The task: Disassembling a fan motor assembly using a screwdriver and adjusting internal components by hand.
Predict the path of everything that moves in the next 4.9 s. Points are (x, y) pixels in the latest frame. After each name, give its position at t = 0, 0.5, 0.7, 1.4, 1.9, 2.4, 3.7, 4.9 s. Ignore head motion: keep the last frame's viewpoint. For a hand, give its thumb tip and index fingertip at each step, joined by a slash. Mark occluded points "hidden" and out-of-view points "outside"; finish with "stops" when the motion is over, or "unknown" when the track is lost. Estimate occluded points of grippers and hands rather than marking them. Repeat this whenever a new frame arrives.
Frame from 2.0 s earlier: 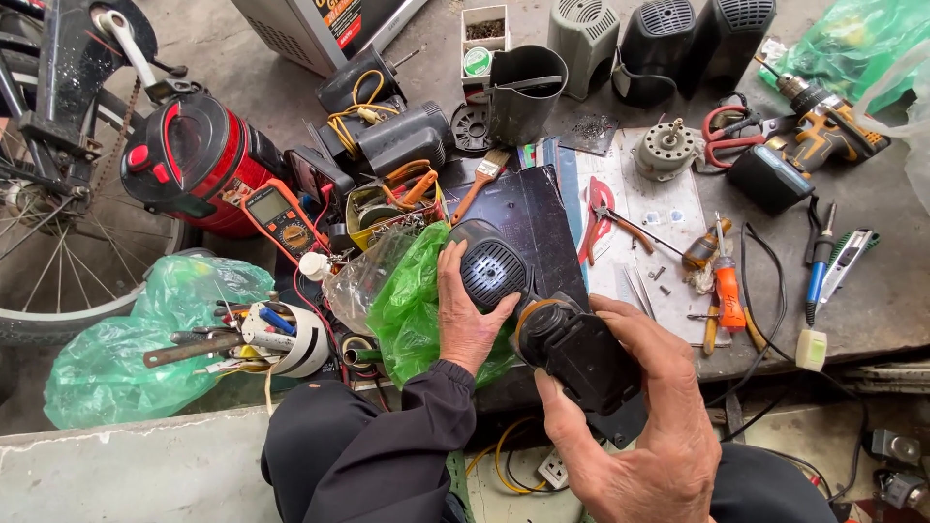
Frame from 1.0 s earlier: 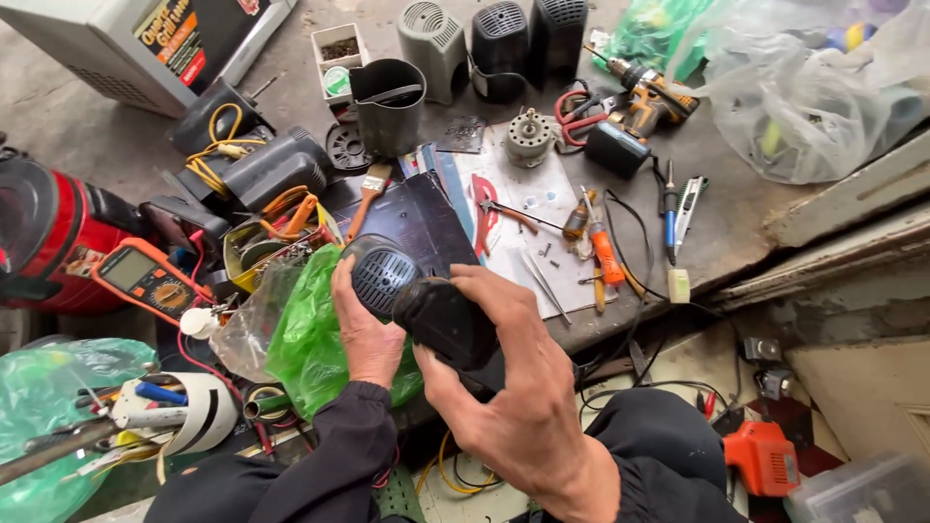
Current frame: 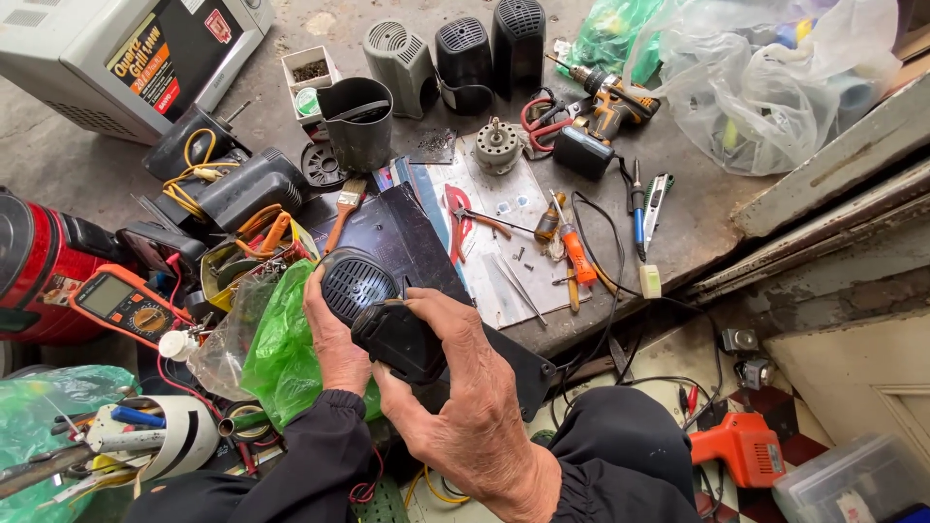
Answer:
black fan motor assembly with vented cover: (356, 286) (354, 289) (354, 286) (354, 283) (346, 287) (348, 291) (353, 284) (337, 271)
black headlamp with orange rim: (398, 340) (405, 345) (410, 336) (415, 321) (417, 321) (414, 323) (458, 278) hidden
left hand: (388, 312)/(323, 268) (393, 306)/(326, 270) (389, 306)/(320, 268) (390, 305)/(319, 265) (384, 310)/(313, 270) (384, 314)/(313, 272) (392, 308)/(322, 267) (370, 299)/(316, 255)
right hand: (386, 377)/(412, 301) (381, 382)/(400, 308) (384, 374)/(408, 302) (391, 366)/(413, 292) (398, 359)/(417, 293) (395, 359)/(410, 299) (445, 310)/(463, 290) unknown

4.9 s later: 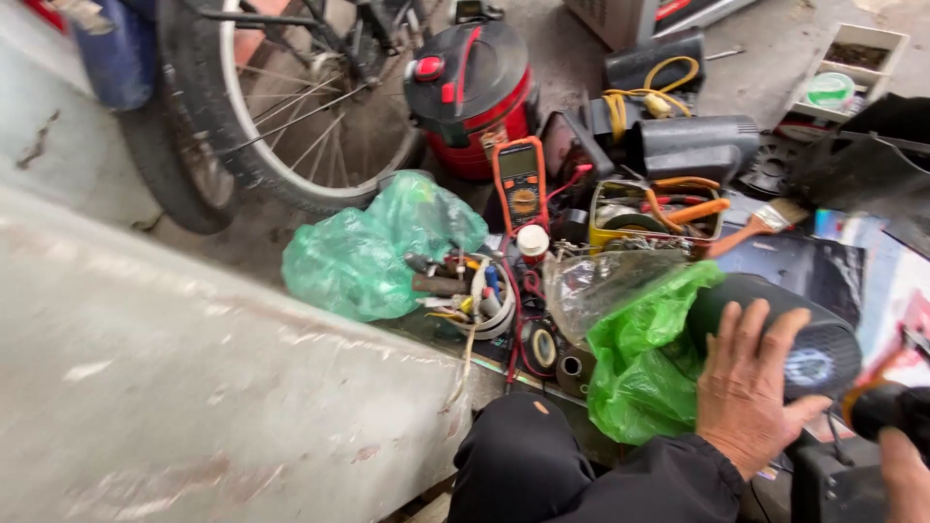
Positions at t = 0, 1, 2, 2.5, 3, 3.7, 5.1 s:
black fan motor assembly with vented cover: (799, 343) (760, 366) (782, 350) (739, 320) (705, 297) (779, 378) (802, 390)
black headlamp with orange rim: hidden outside hidden hidden hidden (894, 488) (894, 488)
thin black screwdriver: hidden hidden hidden hidden (423, 250) outside outside
left hand: (809, 396)/(794, 314) (782, 416)/(754, 324) (805, 415)/(787, 324) unknown

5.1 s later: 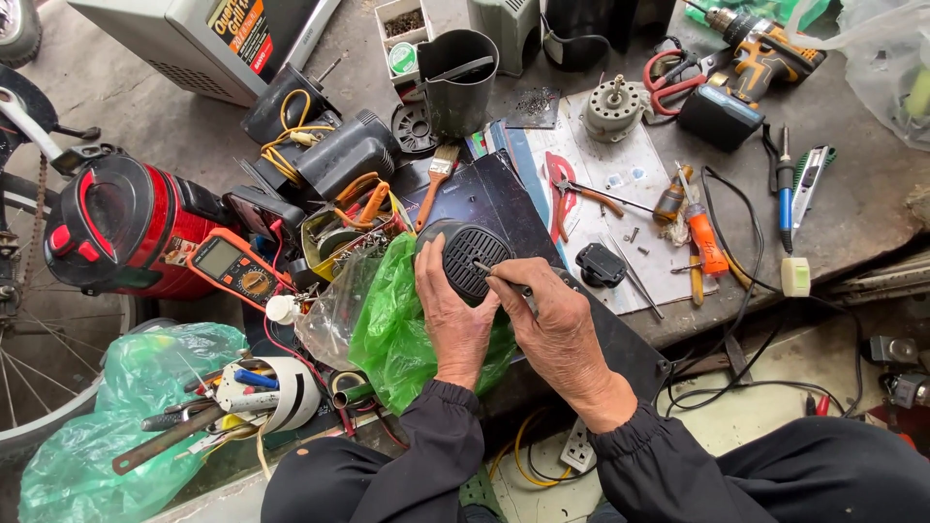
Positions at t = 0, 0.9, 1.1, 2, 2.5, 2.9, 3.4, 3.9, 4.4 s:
thin black screwdriver: (506, 279) (478, 293) (474, 297) (488, 286) (444, 298) (416, 306) (418, 315) (422, 313) (412, 307)
right hand: (494, 276)/(490, 270) (491, 275)/(497, 274) (493, 277)/(497, 276) (492, 270)/(492, 267) (498, 276)/(487, 241) (536, 266)/(531, 273) (510, 272)/(509, 298) (524, 274)/(521, 282) (519, 268)/(521, 268)

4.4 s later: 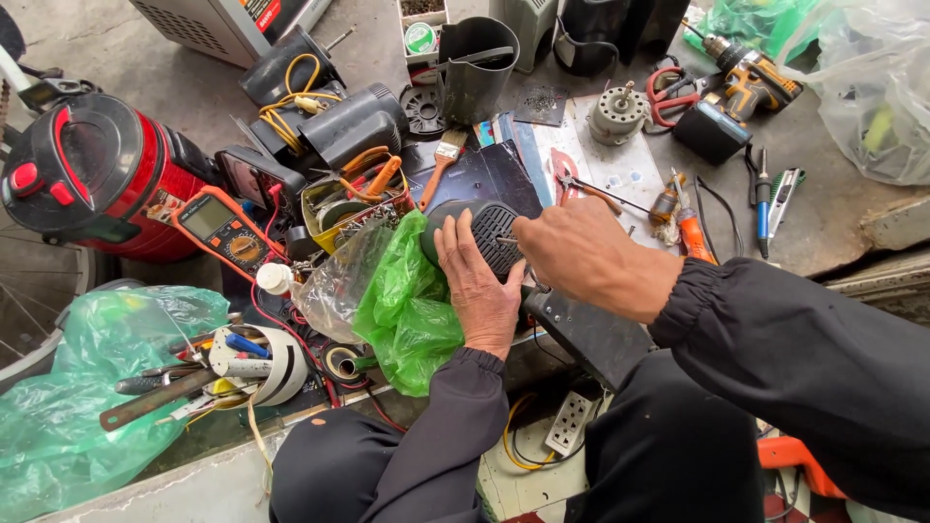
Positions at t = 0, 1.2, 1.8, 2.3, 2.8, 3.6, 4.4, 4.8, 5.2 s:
black headlamp with orange rim: (602, 253) (602, 253) (602, 253) (638, 237) (659, 252) (639, 254) (632, 256) (642, 245) (674, 258)
thin black screwdriver: (510, 241) (659, 200) (614, 240) stops
left hand: (522, 266)/(466, 215) (520, 268)/(462, 216) (518, 271)/(460, 221) (515, 271)/(461, 220) (516, 274)/(462, 223) (519, 272)/(461, 222) (515, 270)/(460, 220) (515, 271)/(461, 218) (493, 287)/(469, 213)
right hand: (541, 242)/(541, 243) (679, 228)/(683, 228) (599, 253)/(619, 222) (617, 246)/(651, 198) (631, 267)/(676, 196) (612, 268)/(654, 199) (604, 270)/(646, 202) (617, 257)/(660, 191) (645, 264)/(692, 205)

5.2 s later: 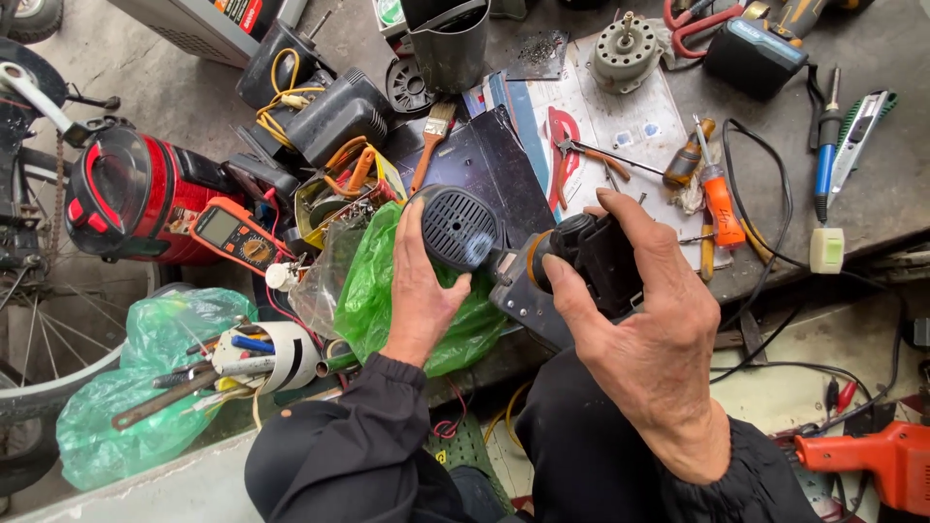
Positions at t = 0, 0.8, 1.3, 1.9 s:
black fan motor assembly with vented cover: (458, 228) (469, 215) (469, 203) (475, 204)
black headlamp with orange rim: (590, 263) (526, 383) (559, 384) (580, 374)
left hand: (467, 276)/(419, 202) (432, 231)/(436, 179) (462, 218)/(441, 169) (458, 217)/(443, 169)
right hand: (557, 270)/(607, 193) (511, 386)/(542, 321) (541, 385)/(588, 322) (555, 369)/(606, 312)

